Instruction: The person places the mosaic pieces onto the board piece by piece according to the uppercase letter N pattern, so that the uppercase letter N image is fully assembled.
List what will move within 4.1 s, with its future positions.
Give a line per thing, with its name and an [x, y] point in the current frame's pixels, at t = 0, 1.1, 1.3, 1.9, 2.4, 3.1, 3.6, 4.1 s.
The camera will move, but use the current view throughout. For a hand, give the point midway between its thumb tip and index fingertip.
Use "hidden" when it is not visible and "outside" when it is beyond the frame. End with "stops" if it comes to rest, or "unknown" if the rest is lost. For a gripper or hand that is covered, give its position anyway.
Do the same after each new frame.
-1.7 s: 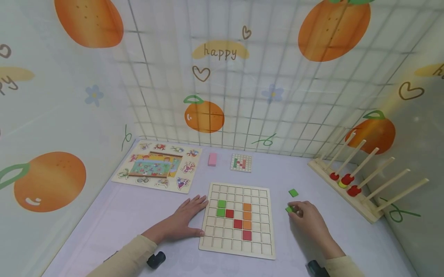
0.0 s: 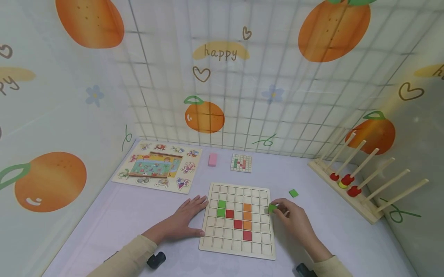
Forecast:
green square mosaic tile: [272, 208] [247, 213] [240, 215] [224, 220] [219, 222] stops
right hand: [271, 206] [246, 212] [240, 214] [224, 220] [219, 221] stops

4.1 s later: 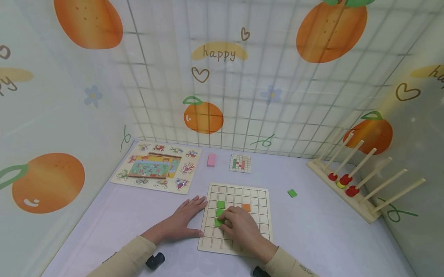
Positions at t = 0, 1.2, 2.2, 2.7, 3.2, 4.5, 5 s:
green square mosaic tile: [292, 193] [292, 193] [292, 193] [292, 193] [290, 195] [288, 199] [283, 199]
right hand: [218, 222] [259, 210] [290, 195] [291, 193] [289, 196] [287, 199] [283, 200]

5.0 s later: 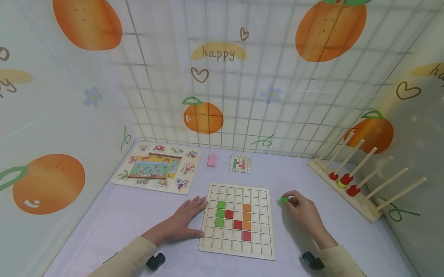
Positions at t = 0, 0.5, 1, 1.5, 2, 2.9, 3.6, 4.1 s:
green square mosaic tile: [284, 199] [272, 204] [256, 214] [242, 223] [228, 228] [218, 233] [218, 232] hidden
right hand: [283, 199] [271, 203] [255, 214] [241, 222] [227, 228] [216, 233] [217, 233] unknown

